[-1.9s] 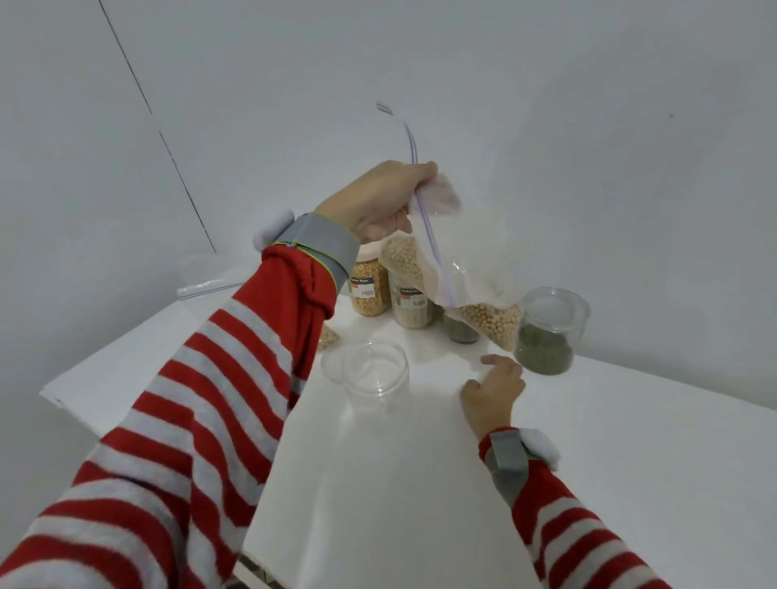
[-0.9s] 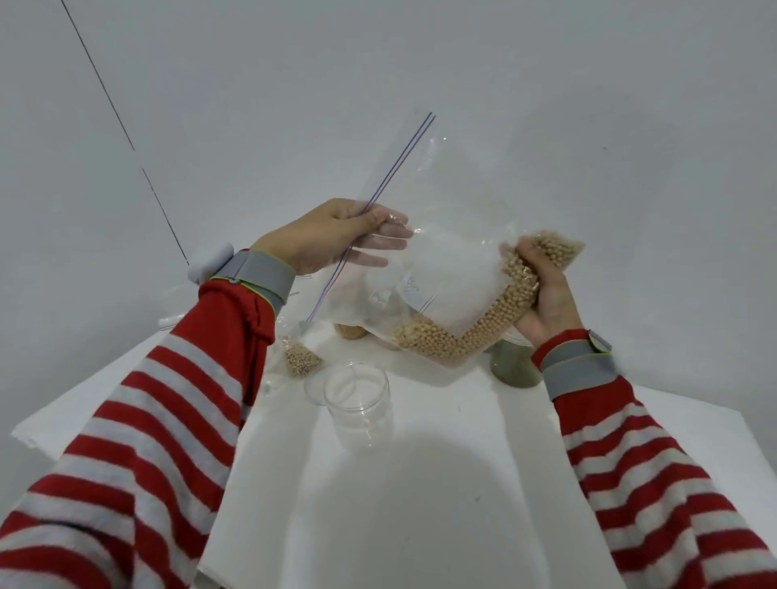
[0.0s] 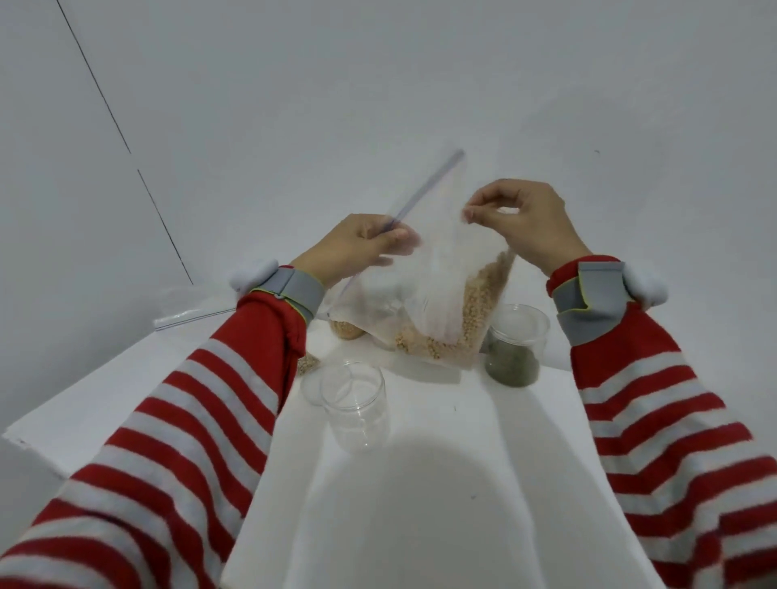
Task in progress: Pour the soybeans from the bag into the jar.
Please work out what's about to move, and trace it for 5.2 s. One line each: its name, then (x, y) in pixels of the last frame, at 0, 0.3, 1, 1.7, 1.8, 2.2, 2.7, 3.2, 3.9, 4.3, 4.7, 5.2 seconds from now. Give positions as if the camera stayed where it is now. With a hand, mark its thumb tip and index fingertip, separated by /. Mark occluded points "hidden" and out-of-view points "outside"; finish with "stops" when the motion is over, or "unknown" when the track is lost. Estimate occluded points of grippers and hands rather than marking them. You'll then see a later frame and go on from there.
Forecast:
clear zip bag of soybeans: (431, 273) (445, 291) (431, 244) (413, 279) (410, 280) (402, 294) (385, 301) (382, 299) (390, 298) (391, 301) (387, 297) (383, 282)
left hand: (401, 232)/(412, 239) (445, 242)/(439, 241) (380, 266)/(375, 253) (343, 330)/(350, 329) (343, 332)/(350, 329) (341, 347)/(346, 344) (340, 364)/(344, 358) (340, 361)/(344, 355) (338, 362)/(342, 359) (338, 361)/(344, 357) (340, 361)/(345, 356) (343, 352)/(347, 346)
right hand: (462, 208)/(466, 210) (443, 204)/(446, 201) (509, 237)/(497, 241) (471, 231)/(474, 233) (470, 227)/(471, 229) (460, 232)/(457, 232) (444, 224)/(437, 223) (437, 213)/(448, 219) (454, 236)/(439, 232) (453, 233)/(443, 236) (466, 242)/(467, 228) (458, 196)/(456, 206)

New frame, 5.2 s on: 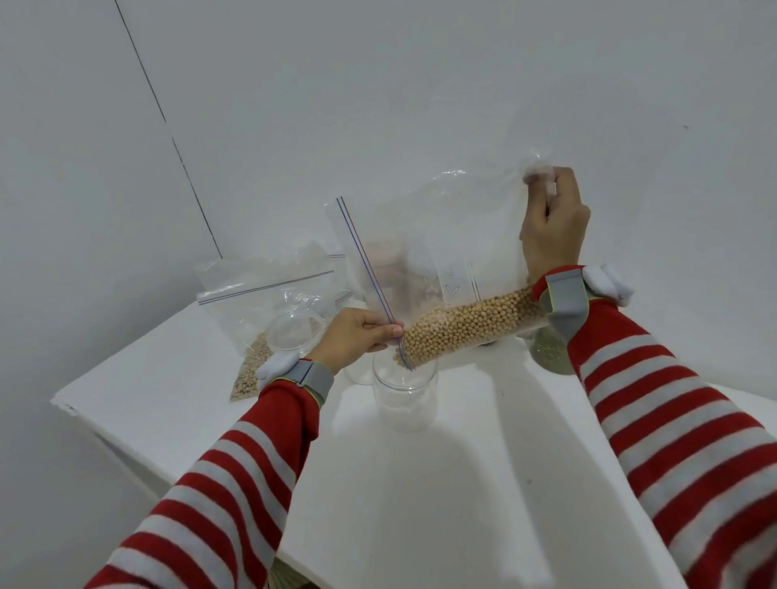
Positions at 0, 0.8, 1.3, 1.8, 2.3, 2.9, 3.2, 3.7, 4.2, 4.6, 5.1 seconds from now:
right hand: (543, 171)/(533, 182) (513, 161)/(492, 174) (532, 169)/(517, 171) (535, 156)/(518, 166) (541, 153)/(522, 164) (536, 151)/(517, 164) (535, 152)/(516, 166) (535, 152)/(515, 165) (536, 151)/(517, 164) (535, 147)/(516, 160) (534, 144)/(516, 156)

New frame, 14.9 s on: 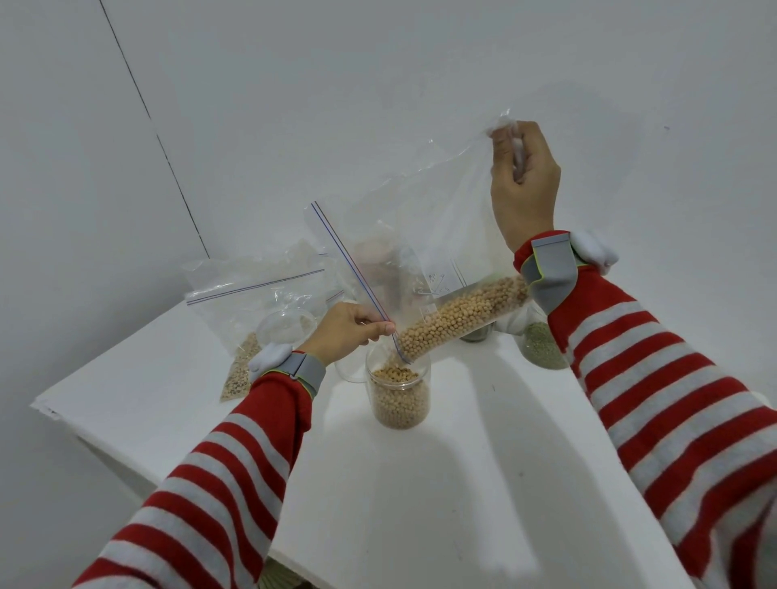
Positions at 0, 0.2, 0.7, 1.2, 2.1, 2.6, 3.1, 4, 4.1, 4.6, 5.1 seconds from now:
right hand: (506, 126)/(494, 139) (506, 126)/(493, 140) (506, 127)/(494, 141) (506, 122)/(495, 136) (498, 117)/(490, 134) (495, 113)/(488, 128) (492, 112)/(486, 129) (490, 109)/(484, 127) (490, 111)/(484, 128) (485, 105)/(481, 123) (480, 107)/(474, 126)

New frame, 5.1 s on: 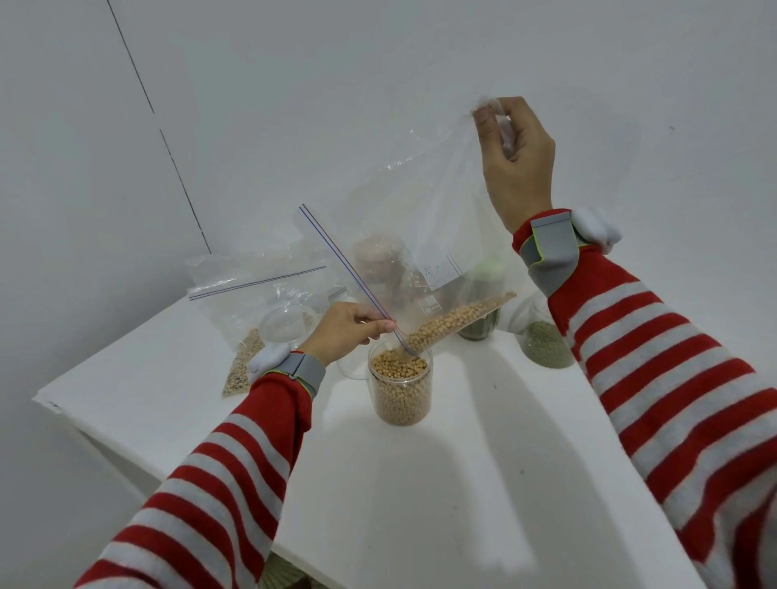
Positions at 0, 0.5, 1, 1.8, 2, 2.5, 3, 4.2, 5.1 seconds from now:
clear zip bag of soybeans: (418, 236) (413, 245) (406, 251) (409, 262) (405, 252) (403, 240) (401, 241) (378, 250) (383, 229)
left hand: (395, 325)/(393, 322) (392, 330)/(391, 327) (399, 326)/(399, 317) (395, 326)/(399, 320) (392, 322)/(397, 319) (389, 318)/(390, 315) (392, 317)/(390, 315) (397, 329)/(397, 327) (407, 308)/(404, 307)
right hand: (487, 103)/(481, 123) (480, 116)/(474, 134) (458, 125)/(451, 145) (491, 279)/(483, 281) (491, 261)/(484, 263) (489, 248)/(482, 248) (487, 239)/(483, 238) (479, 235)/(460, 230) (427, 256)/(434, 218)

